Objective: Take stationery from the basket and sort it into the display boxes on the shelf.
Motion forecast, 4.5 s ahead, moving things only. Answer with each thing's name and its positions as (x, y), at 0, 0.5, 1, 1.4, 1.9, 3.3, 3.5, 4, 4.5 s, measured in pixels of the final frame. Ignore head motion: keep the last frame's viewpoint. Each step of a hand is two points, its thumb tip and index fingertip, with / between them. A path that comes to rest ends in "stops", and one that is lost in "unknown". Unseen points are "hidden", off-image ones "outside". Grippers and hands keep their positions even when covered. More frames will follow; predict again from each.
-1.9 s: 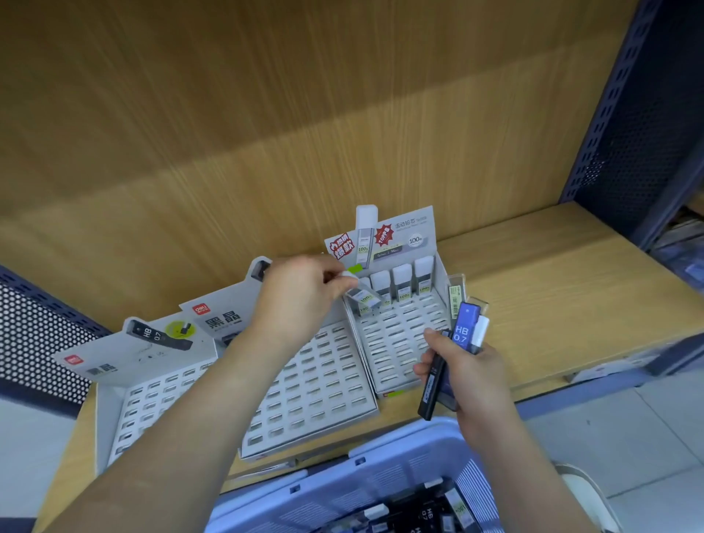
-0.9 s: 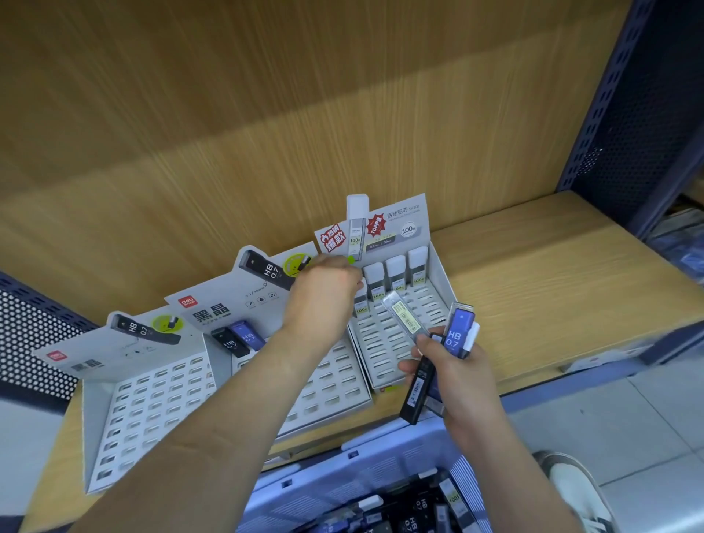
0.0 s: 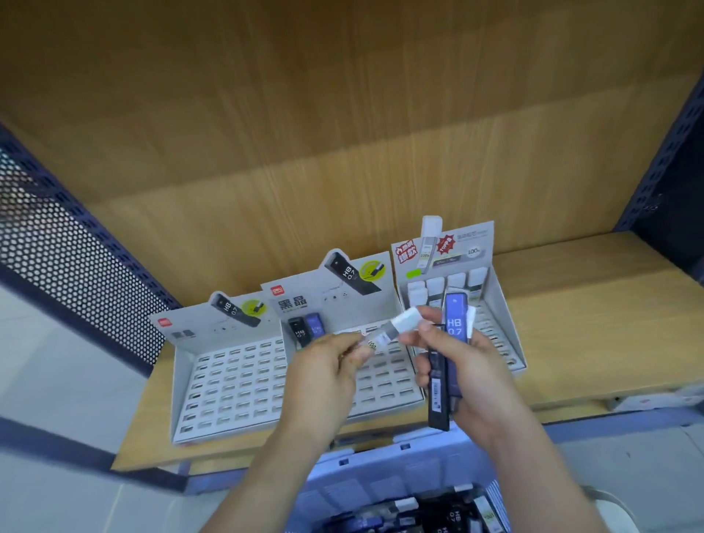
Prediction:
clear lead case with white cap: (391, 331) (372, 330) (396, 311) (436, 292) (438, 296) stops
black HB lead case: (438, 387) (406, 379) (457, 378) (473, 372) (481, 372) (439, 347) (393, 333) (287, 332) (294, 342)
blue HB lead case: (454, 330) (419, 331) (482, 334) (502, 350) (507, 349) (459, 354) (439, 368) (395, 367) (391, 366)
clear lead case with white cap: (470, 324) (433, 325) (495, 333) (518, 346) (524, 348) (474, 344) (448, 346) (406, 372) (401, 374)
clear lead case with white cap: hidden hidden hidden hidden hidden (468, 319) (442, 322) (412, 338) (407, 341)
left hand: (366, 344)/(371, 344) (380, 346)/(384, 374) (387, 291)/(390, 281) (440, 280)/(442, 268) (438, 278)/(440, 277) (414, 319)/(414, 313) (361, 307)/(365, 301) (275, 311)/(279, 303) (288, 321)/(291, 314)
right hand: (414, 325)/(411, 315) (381, 335)/(388, 326) (449, 323)/(448, 334) (477, 345)/(468, 338) (482, 348)/(481, 340) (447, 334)/(432, 349) (421, 332)/(412, 352) (385, 352)/(377, 359) (385, 349)/(375, 355)

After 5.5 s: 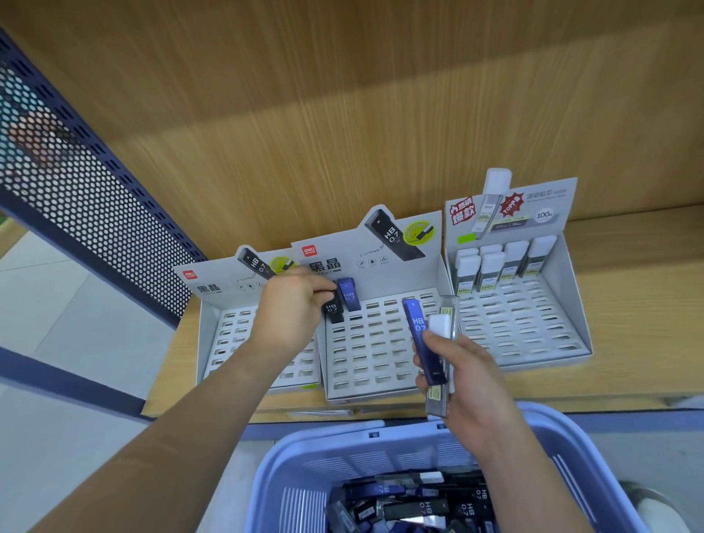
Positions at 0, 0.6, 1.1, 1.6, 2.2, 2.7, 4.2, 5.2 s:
blue HB lead case: (424, 341) (390, 336) (349, 298) stops
clear lead case with white cap: (439, 352) (423, 326) (444, 333) (440, 339) (414, 330) (376, 317) (516, 265) hidden
clear lead case with white cap: (449, 315) (428, 300) (466, 305) (453, 307) (449, 305) (420, 301) (597, 334) (583, 336)
left hand: (323, 292)/(331, 284) (376, 290)/(379, 291) (339, 280)/(342, 272) (333, 292)/(346, 287) (366, 285)/(384, 279) (352, 275)/(347, 278) (509, 249)/(514, 249) (584, 286)/(590, 279)
right hand: (418, 335)/(412, 333) (386, 328)/(393, 321) (446, 304)/(431, 316) (432, 326)/(428, 329) (413, 316)/(410, 327) (395, 316)/(377, 316) (600, 322)/(597, 317) (585, 314)/(552, 312)

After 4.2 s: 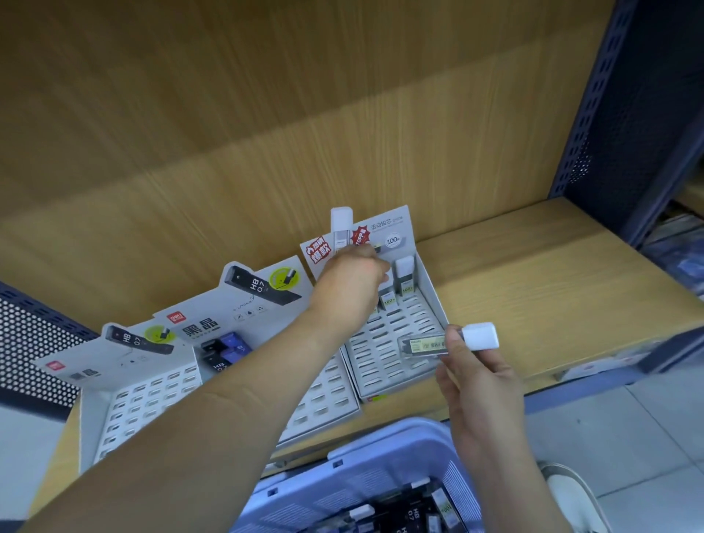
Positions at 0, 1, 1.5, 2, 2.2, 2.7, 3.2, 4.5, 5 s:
clear lead case with white cap: (449, 342) (429, 349) (416, 301) (407, 279) stops
left hand: (372, 276)/(379, 275) (412, 307)/(420, 299) (393, 271)/(395, 263) (405, 261)/(403, 257) (408, 262)/(404, 257) (376, 278)/(394, 254) outside outside outside
right hand: (446, 332)/(443, 327) (424, 330)/(397, 334) (444, 330)/(439, 326) (440, 362)/(434, 324) (438, 370)/(433, 334) (434, 376)/(431, 330) (376, 423)/(361, 426) outside/(404, 528) (339, 519)/outside

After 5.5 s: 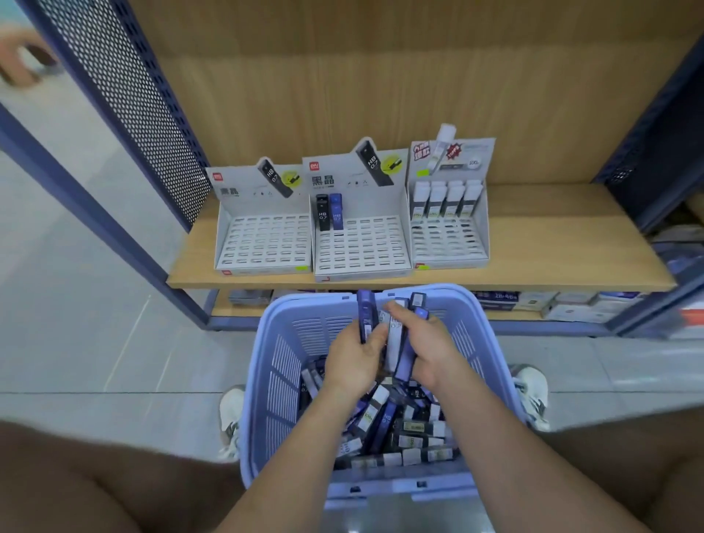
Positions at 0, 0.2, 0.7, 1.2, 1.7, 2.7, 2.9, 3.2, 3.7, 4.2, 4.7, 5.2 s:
silver HB lead case: (385, 319) (388, 295) (353, 292) (388, 358) (372, 360) (343, 196) (339, 174) (347, 191) (350, 198) (352, 204) hidden hidden
blue HB lead case: hidden hidden (295, 270) (364, 317) (399, 313) (370, 238) (384, 239) (378, 247) (377, 232) (375, 233) (373, 230) (369, 206)
blue HB lead case: hidden hidden hidden hidden (418, 289) (376, 257) (387, 255) (376, 265) (373, 256) (373, 259) (370, 261) (379, 261)
silver HB lead case: (395, 341) (405, 329) (411, 333) hidden hidden hidden hidden hidden hidden hidden hidden hidden
blue HB lead case: (408, 352) (423, 336) (428, 333) (408, 331) (422, 316) (389, 245) (394, 256) (390, 269) (392, 259) stops
black HB lead case: (417, 302) (431, 286) (423, 286) (397, 281) (451, 277) (396, 206) (398, 211) (402, 218) (409, 229) (410, 232) (411, 226) (400, 222)
left hand: (387, 321)/(384, 338) (351, 312)/(355, 319) (327, 268)/(325, 296) (393, 317)/(384, 347) (380, 325)/(383, 325) (328, 176)/(328, 174) (332, 161)/(334, 155) (344, 183)/(347, 175) (345, 191)/(349, 186) (333, 211)/(342, 205) (380, 200)/(375, 216) (372, 191)/(373, 187)
right hand: (385, 307)/(379, 315) (397, 288)/(389, 292) (388, 295)/(383, 297) (359, 295)/(364, 309) (414, 269)/(414, 275) (362, 206)/(362, 217) (393, 208)/(383, 224) (392, 223)/(378, 235) (380, 225)/(374, 226) (378, 230)/(370, 226) (374, 225)/(376, 220) (374, 220)/(370, 226)

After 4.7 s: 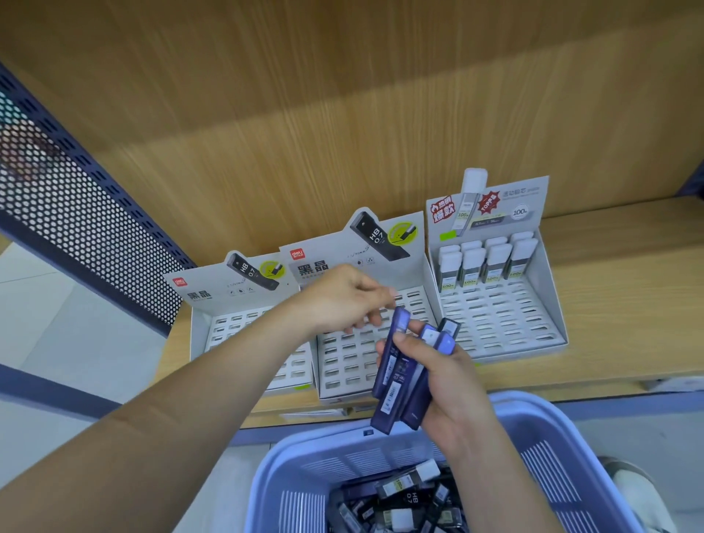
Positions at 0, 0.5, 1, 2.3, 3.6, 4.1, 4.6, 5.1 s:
blue HB lead case: (391, 353) (379, 316) (374, 317) (341, 306) (339, 314) (339, 314) hidden hidden
blue HB lead case: (394, 393) (407, 398) (407, 398) (393, 359) (356, 278) (344, 306) (339, 318) (342, 320)
silver HB lead case: hidden hidden hidden (412, 368) (421, 361) (416, 350) (423, 342) (419, 346)
blue HB lead case: (427, 382) (430, 388) (428, 397) (432, 386) (437, 379) (432, 381) (437, 387) (430, 391)
black HB lead case: (447, 330) (429, 328) (435, 331) (448, 334) (454, 330) (453, 339) (458, 340) (453, 337)
left hand: (394, 292)/(391, 314) (380, 284)/(381, 275) (363, 279)/(355, 288) (339, 294)/(335, 299) (339, 254)/(344, 244) (335, 286)/(343, 279) (329, 299)/(336, 290) (340, 303)/(346, 296)
right hand: (390, 337)/(392, 322) (390, 332)/(386, 337) (397, 321)/(385, 337) (397, 339)/(393, 331) (418, 328)/(412, 319) (411, 332)/(406, 320) (421, 323)/(410, 329) (411, 338)/(408, 331)

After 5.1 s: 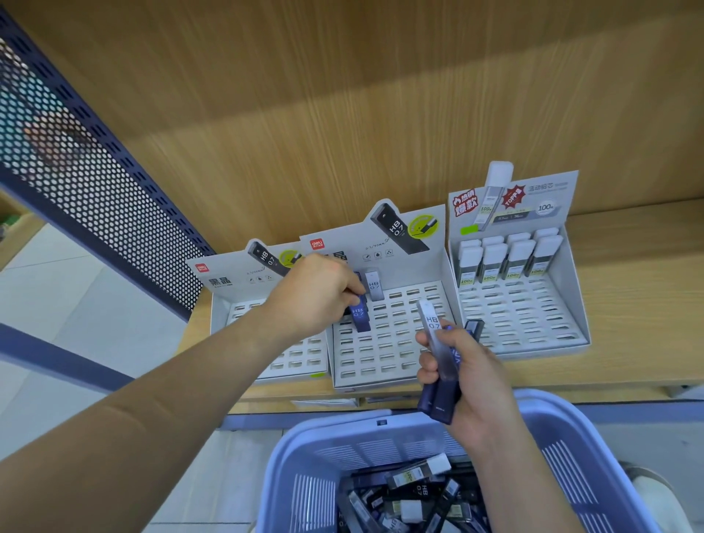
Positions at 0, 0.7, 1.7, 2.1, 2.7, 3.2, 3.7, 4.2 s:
silver HB lead case: (437, 340) (408, 334) (373, 289) stops
blue HB lead case: (429, 396) (426, 377) (439, 341) (442, 341) (431, 338) (417, 314) (352, 318) (357, 315)
blue HB lead case: (447, 385) (442, 377) (438, 372) (432, 389) (438, 383) (440, 383) (440, 351) (443, 353)
black HB lead case: (472, 332) (457, 328) (469, 355) (472, 343) (470, 339) (468, 328) (468, 337) (470, 334)
left hand: (358, 293)/(363, 287) (392, 295)/(392, 291) (368, 276)/(371, 265) (372, 281)/(368, 283) (357, 280)/(364, 283) (395, 284)/(393, 276) (350, 299)/(351, 290) (354, 307)/(354, 296)
right hand: (428, 332)/(425, 325) (409, 326)/(405, 326) (438, 323)/(425, 325) (437, 320)/(424, 325) (425, 326)/(416, 324) (434, 314)/(414, 318) (440, 317)/(420, 313) (439, 317)/(419, 314)

